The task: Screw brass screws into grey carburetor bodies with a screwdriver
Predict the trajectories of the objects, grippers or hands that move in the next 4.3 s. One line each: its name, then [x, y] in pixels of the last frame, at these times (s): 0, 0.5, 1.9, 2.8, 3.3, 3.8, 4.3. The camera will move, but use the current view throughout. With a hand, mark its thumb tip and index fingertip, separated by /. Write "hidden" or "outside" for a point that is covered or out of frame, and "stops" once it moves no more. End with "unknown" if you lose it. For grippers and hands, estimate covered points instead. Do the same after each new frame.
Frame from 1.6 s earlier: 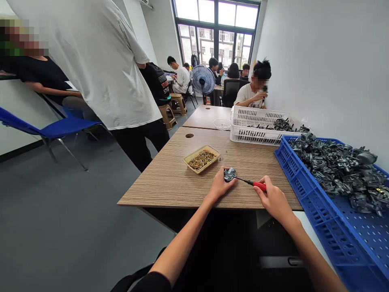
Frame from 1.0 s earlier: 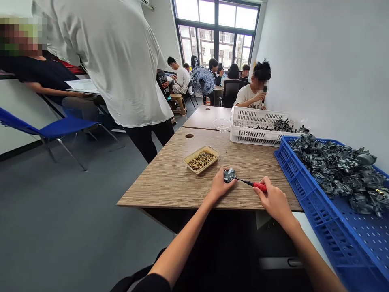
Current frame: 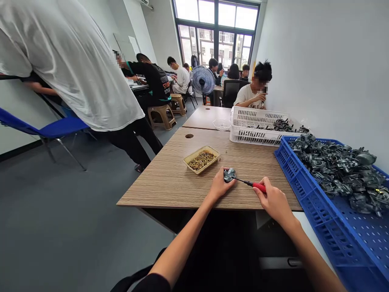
red-handled screwdriver: [250, 184] [250, 184] [250, 185] [250, 184] [250, 184] [249, 183] [259, 175]
right hand: [256, 187]/[260, 189] [256, 189]/[258, 188] [252, 189]/[256, 188] [254, 190]/[256, 188] [254, 187]/[255, 187] [255, 188]/[253, 186] [265, 179]/[266, 178]

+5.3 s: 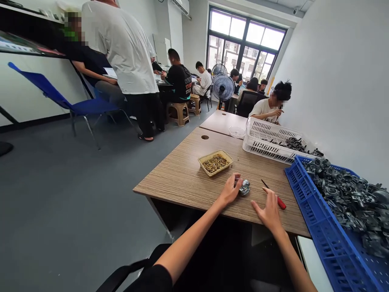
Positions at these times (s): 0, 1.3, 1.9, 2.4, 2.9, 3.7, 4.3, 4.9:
grey carburetor body: [244, 187] outside hidden hidden hidden hidden hidden hidden
grey carburetor body: hidden hidden hidden hidden hidden hidden [346, 233] [298, 179]
left hand: [241, 179]/[241, 177] [240, 182]/[238, 180] [243, 186]/[241, 185] [243, 187]/[241, 185] [243, 187]/[240, 186] [245, 190]/[241, 188] [245, 189]/[241, 187] [243, 186]/[242, 186]
right hand: [253, 200]/[262, 187] outside unknown

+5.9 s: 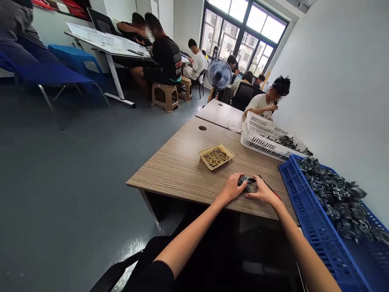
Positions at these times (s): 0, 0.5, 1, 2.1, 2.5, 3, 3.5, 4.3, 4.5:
grey carburetor body: [248, 184] [247, 182] [246, 182] [242, 176] stops
left hand: [246, 180]/[245, 176] [243, 177]/[243, 173] [247, 181]/[245, 174] [240, 176]/[240, 174] [239, 174]/[238, 173] [237, 173]/[237, 173] [238, 171]/[236, 171] [239, 175]/[238, 171] [239, 176]/[238, 171]
right hand: [246, 194]/[250, 175] [244, 191]/[247, 176] [247, 191]/[250, 180] [272, 198]/[271, 196] stops

